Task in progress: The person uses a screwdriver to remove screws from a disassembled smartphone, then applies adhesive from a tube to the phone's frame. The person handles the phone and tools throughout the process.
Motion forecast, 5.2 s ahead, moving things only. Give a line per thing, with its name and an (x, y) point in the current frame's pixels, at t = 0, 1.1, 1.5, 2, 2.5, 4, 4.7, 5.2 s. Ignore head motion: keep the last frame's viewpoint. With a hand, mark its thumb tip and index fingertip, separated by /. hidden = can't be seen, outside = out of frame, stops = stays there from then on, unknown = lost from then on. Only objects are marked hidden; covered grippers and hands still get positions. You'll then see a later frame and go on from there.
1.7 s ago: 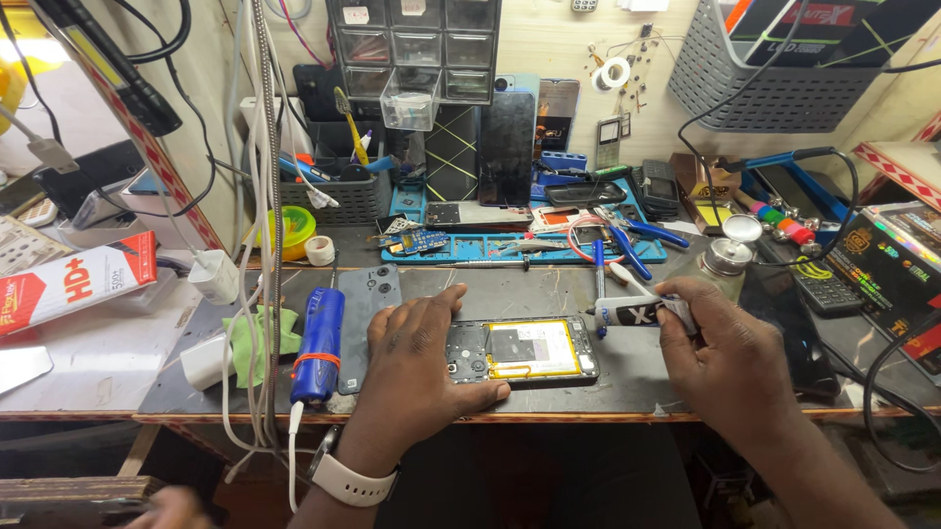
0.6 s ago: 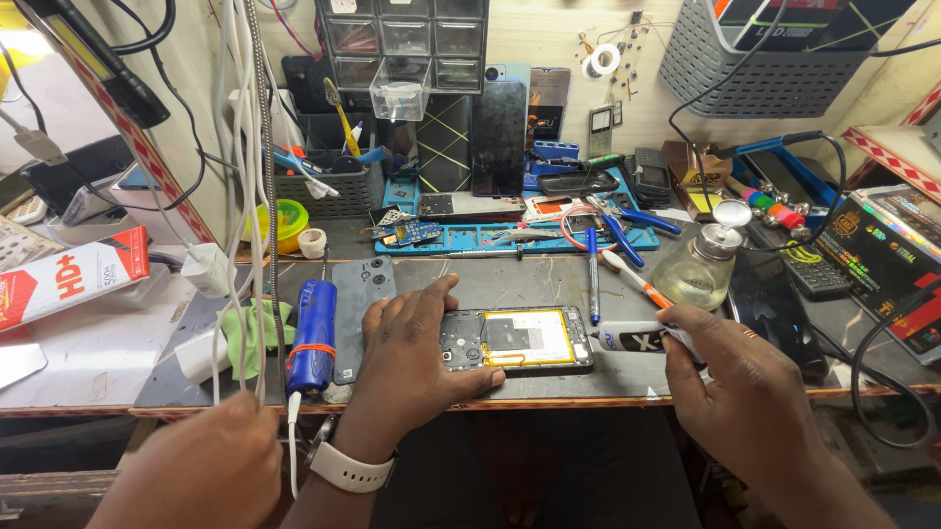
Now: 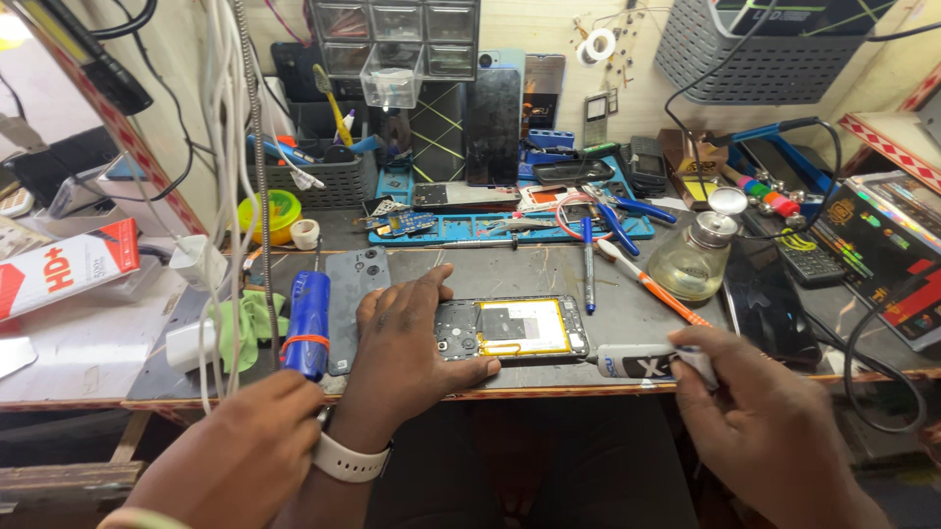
white X-5 adhesive tube: (648, 363) (489, 315) (489, 315) (493, 350) (503, 358) (620, 335) (653, 338) (659, 321)
opened smartphone with exposed battery: (510, 329) (435, 350) (435, 350) (435, 350) (435, 350) (435, 350) (524, 333) (525, 331)
left hand: (498, 373)/(445, 268) (380, 317)/(360, 245) (390, 312)/(364, 249) (392, 308)/(365, 248) (388, 309)/(366, 248) (379, 312)/(358, 251) (499, 380)/(454, 267) (497, 376)/(449, 266)
right hand: (685, 369)/(689, 329) (506, 318)/(499, 289) (507, 323)/(501, 293) (513, 353)/(507, 325) (522, 359)/(518, 330) (638, 329)/(637, 305) (674, 333)/(674, 305) (679, 318)/(683, 291)

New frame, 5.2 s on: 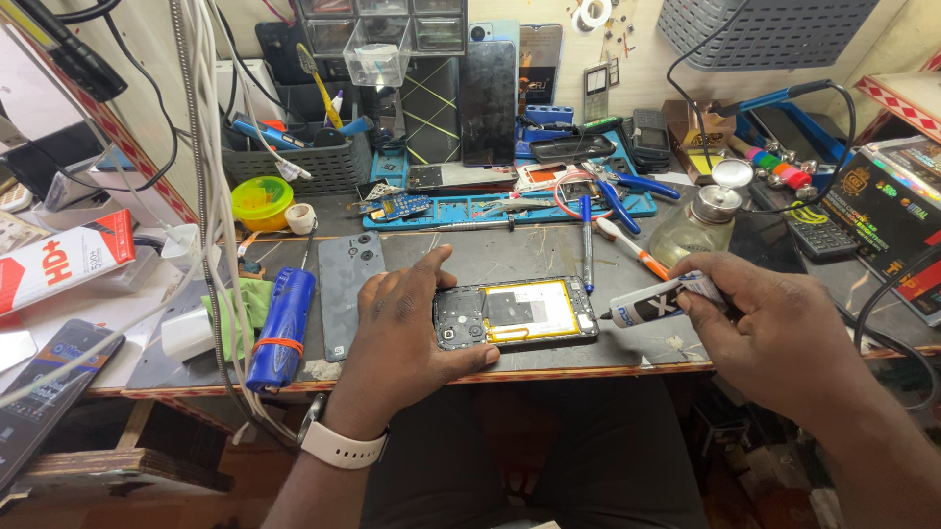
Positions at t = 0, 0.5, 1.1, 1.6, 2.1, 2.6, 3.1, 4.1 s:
white X-5 adhesive tube: (660, 301) (643, 273) (621, 266) (579, 265) (529, 268) (503, 270) (529, 264) (642, 272)
dark grey phone back cover: (348, 294) (348, 294) (348, 294) (348, 294) (348, 294) (348, 294) (348, 294) (348, 258)
left hand: (495, 360)/(443, 249) (492, 362)/(444, 251) (497, 364)/(442, 251) (506, 367)/(423, 231) (510, 365)/(420, 229) (510, 365)/(421, 228) (513, 366)/(421, 228) (407, 285)/(347, 259)
right hand: (681, 298)/(686, 269) (662, 269)/(665, 246) (638, 264)/(636, 237) (597, 265)/(591, 236) (544, 264)/(540, 237) (517, 266)/(510, 240) (543, 264)/(538, 237) (633, 291)/(676, 264)

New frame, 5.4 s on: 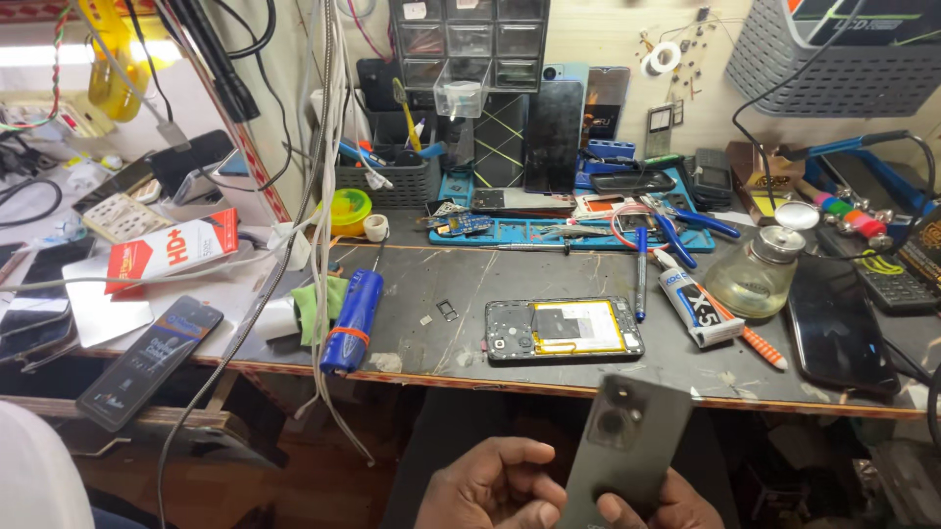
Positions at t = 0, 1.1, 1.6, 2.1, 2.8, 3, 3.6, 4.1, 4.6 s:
dark grey phone back cover: (625, 458) (544, 454) (604, 487) (661, 469) outside (763, 515) (602, 462) (604, 432) (574, 354)
left hand: (556, 497)/(550, 447) (518, 468)/(517, 457) (487, 449)/(487, 426) (451, 433)/(448, 453) (391, 419)/(541, 417) (389, 419)/(541, 415) (510, 471)/(530, 456) (541, 489)/(531, 362) (531, 407)/(519, 290)
right hand: (601, 488)/(611, 455) (673, 492)/(682, 461) (692, 504)/(684, 475) (744, 492)/(750, 486) (687, 506)/(684, 503) (679, 478)/(677, 469) (685, 462)/(680, 458) (672, 387)/(679, 376) (640, 318)/(631, 312)

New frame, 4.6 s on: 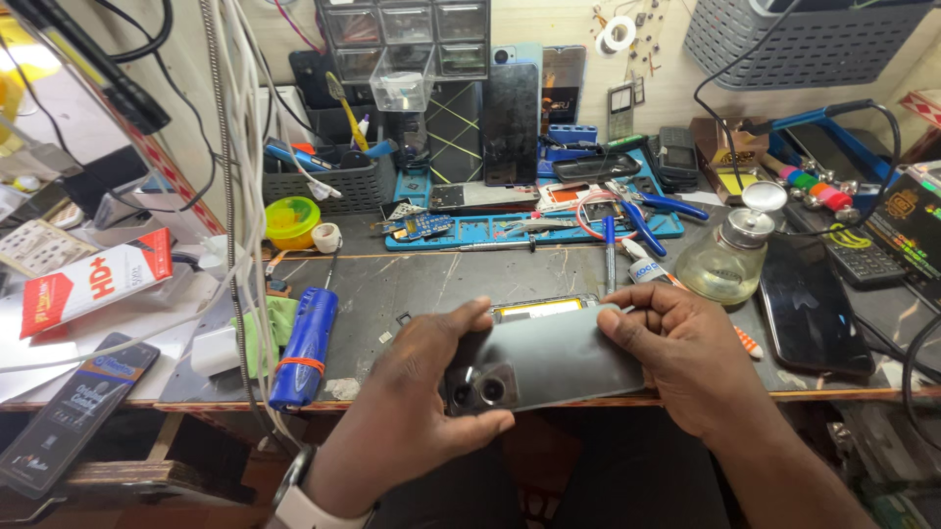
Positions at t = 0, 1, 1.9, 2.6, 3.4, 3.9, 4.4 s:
opened smartphone with exposed battery: (541, 309) (529, 341) (534, 342) (537, 331) (574, 472) (536, 495) (549, 510)
dark grey phone back cover: (545, 361) (529, 334) (534, 333) (537, 325) hidden hidden hidden
left hand: (504, 424)/(481, 299) (500, 385)/(477, 269) (511, 383)/(493, 330) (519, 381)/(511, 292) (491, 481)/(487, 439) (507, 480)/(521, 444) (511, 489)/(531, 459)
right hand: (612, 314)/(604, 306) (599, 370)/(613, 349) (582, 361)/(617, 350) (576, 353)/(615, 307) (657, 465)/(627, 441) (594, 516)/(586, 502) (604, 520)/(607, 462)

